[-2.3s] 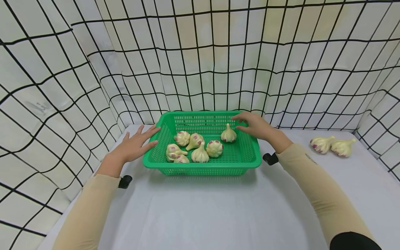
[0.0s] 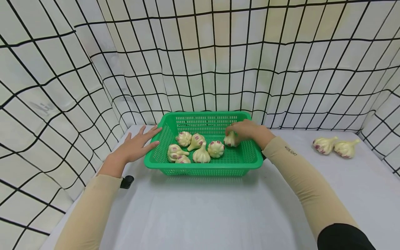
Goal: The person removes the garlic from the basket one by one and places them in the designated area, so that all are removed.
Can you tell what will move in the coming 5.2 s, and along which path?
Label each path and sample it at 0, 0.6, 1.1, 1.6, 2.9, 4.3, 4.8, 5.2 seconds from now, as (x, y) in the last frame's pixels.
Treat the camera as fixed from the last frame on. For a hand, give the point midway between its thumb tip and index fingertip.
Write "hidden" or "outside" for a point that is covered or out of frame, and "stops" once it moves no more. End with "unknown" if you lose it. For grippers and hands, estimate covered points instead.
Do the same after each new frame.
white garlic bulb with purple marks: (231, 140) (231, 140) (231, 139) (230, 138) (239, 134) (269, 127) (285, 128) (299, 130)
right hand: (222, 141) (223, 141) (222, 141) (222, 140) (232, 135) (262, 129) (277, 130) (290, 131)

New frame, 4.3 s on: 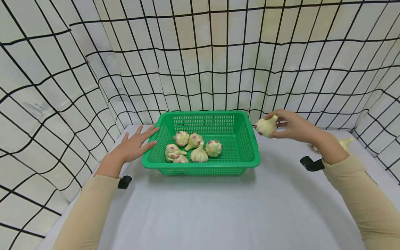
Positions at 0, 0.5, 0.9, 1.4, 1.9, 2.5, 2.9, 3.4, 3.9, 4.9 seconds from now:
white garlic bulb with purple marks: (266, 126) (282, 127) (295, 128) (310, 131) (328, 137) (344, 143) (363, 143) (372, 149) (372, 151) (363, 152)
right hand: (259, 129) (274, 129) (287, 130) (302, 134) (318, 137) (337, 142) (356, 141) (366, 147) (368, 149) (359, 151)

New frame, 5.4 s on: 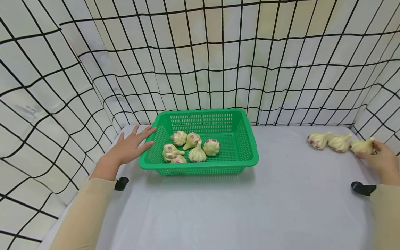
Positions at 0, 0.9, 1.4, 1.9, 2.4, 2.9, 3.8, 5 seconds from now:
right hand: (359, 146) (362, 147) (368, 140) (362, 128) (346, 121) (320, 118) (268, 123) (214, 139)

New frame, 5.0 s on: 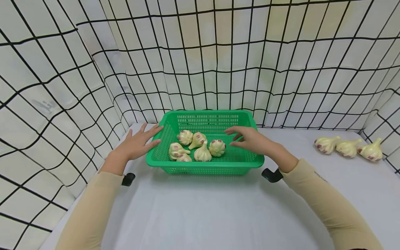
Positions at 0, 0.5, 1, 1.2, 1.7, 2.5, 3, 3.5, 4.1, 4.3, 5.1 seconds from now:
white garlic bulb with purple marks: (217, 147) (217, 147) (217, 147) (217, 148) (220, 151) (223, 153) (225, 148) (231, 145) (254, 134) (262, 134) (287, 135)
right hand: (220, 139) (213, 143) (210, 144) (207, 147) (208, 150) (209, 151) (212, 146) (220, 142) (244, 133) (253, 133) (279, 136)

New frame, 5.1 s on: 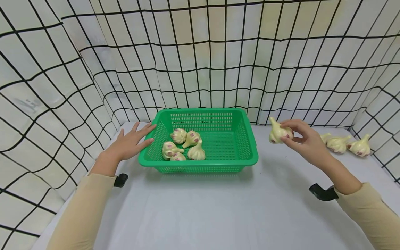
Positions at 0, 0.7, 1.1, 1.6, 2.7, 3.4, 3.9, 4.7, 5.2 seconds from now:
white garlic bulb with purple marks: (280, 133) (292, 137) (299, 137) (309, 141) (318, 152) (323, 157) (326, 158) stops
right hand: (272, 134) (284, 136) (292, 136) (300, 140) (307, 150) (315, 155) (318, 157) (315, 157) (319, 153)

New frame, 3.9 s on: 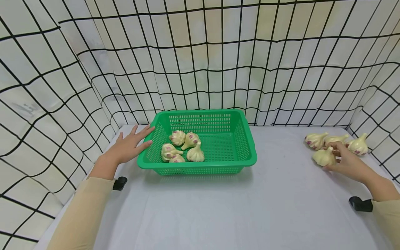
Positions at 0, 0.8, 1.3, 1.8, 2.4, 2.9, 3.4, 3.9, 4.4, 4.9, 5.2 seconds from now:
right hand: (316, 156) (314, 157) (317, 153) (316, 145) (290, 135) (269, 129) (246, 131) (226, 133) (209, 136) (198, 141) (194, 140)

